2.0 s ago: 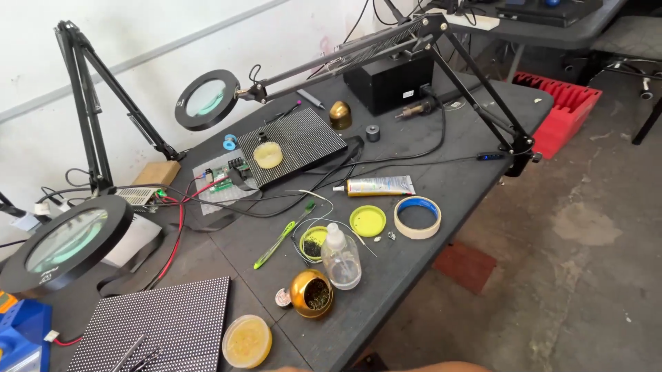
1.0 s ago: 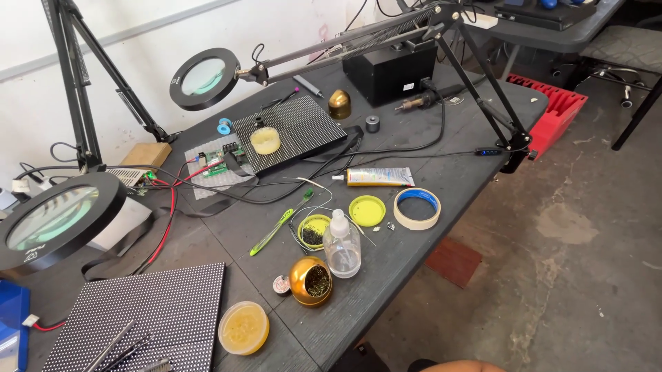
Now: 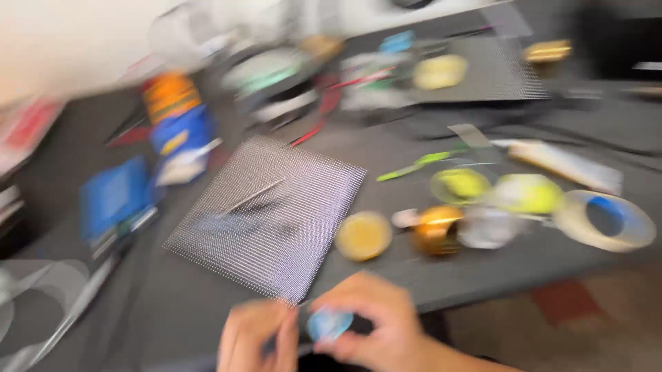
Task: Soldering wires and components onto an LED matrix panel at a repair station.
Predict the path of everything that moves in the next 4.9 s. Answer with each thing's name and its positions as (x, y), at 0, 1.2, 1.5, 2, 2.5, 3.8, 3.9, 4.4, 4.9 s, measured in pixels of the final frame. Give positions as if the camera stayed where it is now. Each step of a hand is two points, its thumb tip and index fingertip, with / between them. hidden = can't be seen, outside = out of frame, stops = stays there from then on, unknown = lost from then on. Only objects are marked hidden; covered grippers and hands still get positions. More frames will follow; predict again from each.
blue and yellow soldering iron: (172, 144) (142, 168) (80, 196) (151, 259) (221, 190) (210, 195) (218, 196) (226, 200) (229, 207)
small blue solder wire spool: (329, 324) (328, 291) (330, 282) (325, 274) (326, 266) (313, 269) stops
left hand: (270, 311)/(272, 312) (138, 163)/(151, 162) (77, 197)/(75, 197) (159, 310)/(158, 298) (208, 293)/(202, 283) (197, 288)/(201, 278) (201, 288)/(203, 280) (200, 293)/(205, 284) (197, 301)/(206, 290)
right hand: (325, 342)/(320, 308) (321, 303)/(324, 277) (322, 296)/(327, 266) (315, 281)/(322, 258) (317, 275)/(321, 253) (300, 288)/(308, 255) (301, 286)/(310, 254) (303, 283)/(312, 255) (306, 283)/(313, 256)

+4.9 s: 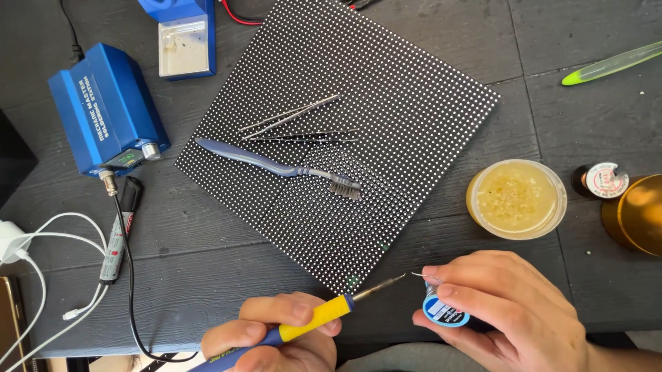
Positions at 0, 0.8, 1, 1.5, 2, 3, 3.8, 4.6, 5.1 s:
blue and yellow soldering iron: (284, 333) (287, 330) (288, 330) (287, 329) (286, 331) (287, 331) (315, 335) hidden hidden
left hand: (243, 362)/(253, 333) (247, 361)/(259, 332) (247, 362)/(258, 331) (248, 358)/(260, 331) (246, 361)/(258, 330) (244, 361)/(259, 330) (312, 363)/(280, 363) unknown
right hand: (417, 319)/(440, 289) (416, 319)/(438, 289) (416, 318)/(437, 289) (415, 319)/(437, 287) (415, 319)/(437, 290) (414, 317)/(438, 289) (421, 315)/(439, 289) (422, 315)/(438, 271) (444, 319)/(443, 270)

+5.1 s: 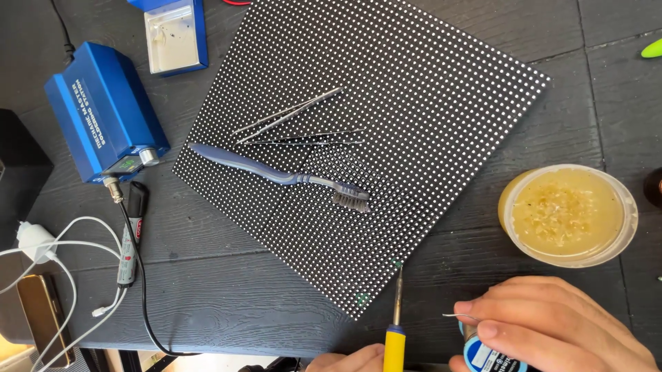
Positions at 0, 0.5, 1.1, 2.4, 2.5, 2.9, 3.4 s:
blue and yellow soldering iron: hidden (343, 345) (296, 331) stops
right hand: (478, 369)/(478, 319) outside/(488, 323) outside/(489, 336) outside/(488, 334) stops

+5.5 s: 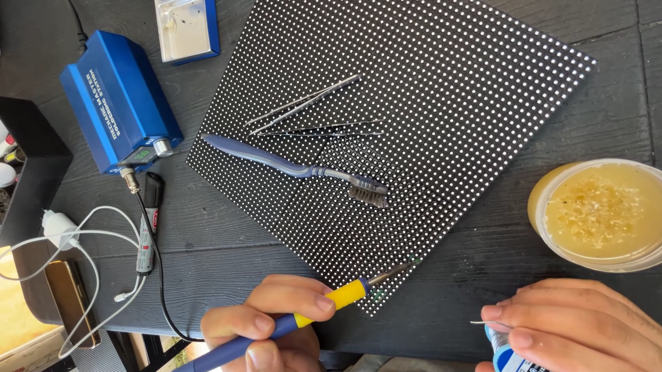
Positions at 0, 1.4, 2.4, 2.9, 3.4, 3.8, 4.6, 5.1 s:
right hand: (481, 371)/(510, 329) outside/(511, 330) outside/(512, 332) stops

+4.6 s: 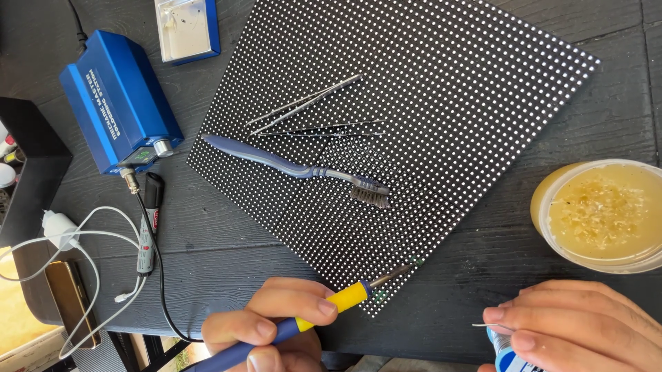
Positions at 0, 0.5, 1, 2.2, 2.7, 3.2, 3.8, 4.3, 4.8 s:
blue and yellow soldering iron: (302, 323) (301, 323) (304, 321) (302, 322) (302, 322) (300, 322) (335, 336) (381, 336) (382, 335)
small blue solder wire spool: (516, 358) (516, 357) (517, 357) (513, 358) (512, 357) (512, 357) (504, 352) (495, 343) (496, 344)
left hand: (253, 352)/(266, 334) (254, 353)/(266, 334) (256, 348)/(271, 330) (257, 348)/(268, 332) (254, 351)/(267, 332) (255, 350)/(265, 331) (317, 370)/(327, 353) (364, 344)/(363, 362) (369, 345)/(366, 357)
right hand: outside/(511, 332) outside/(511, 333) outside/(511, 331) (472, 368)/(504, 327) (473, 367)/(504, 325) (474, 366)/(506, 328) (469, 366)/(498, 323) (510, 360)/(504, 325) (525, 361)/(502, 327)

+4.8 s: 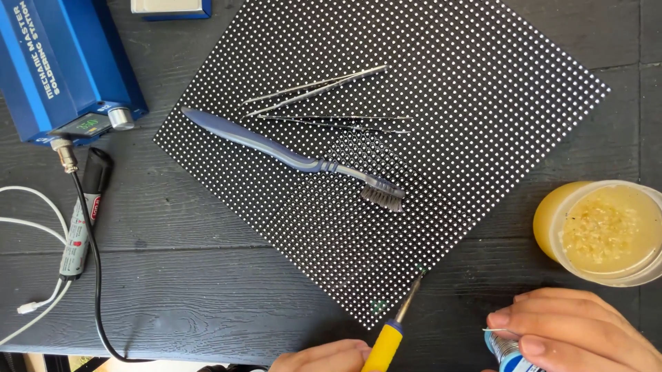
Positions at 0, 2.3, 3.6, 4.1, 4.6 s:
left hand: (371, 360)/outside (381, 370)/(364, 350) outside/(369, 364) outside/(378, 369) outside/(377, 368)

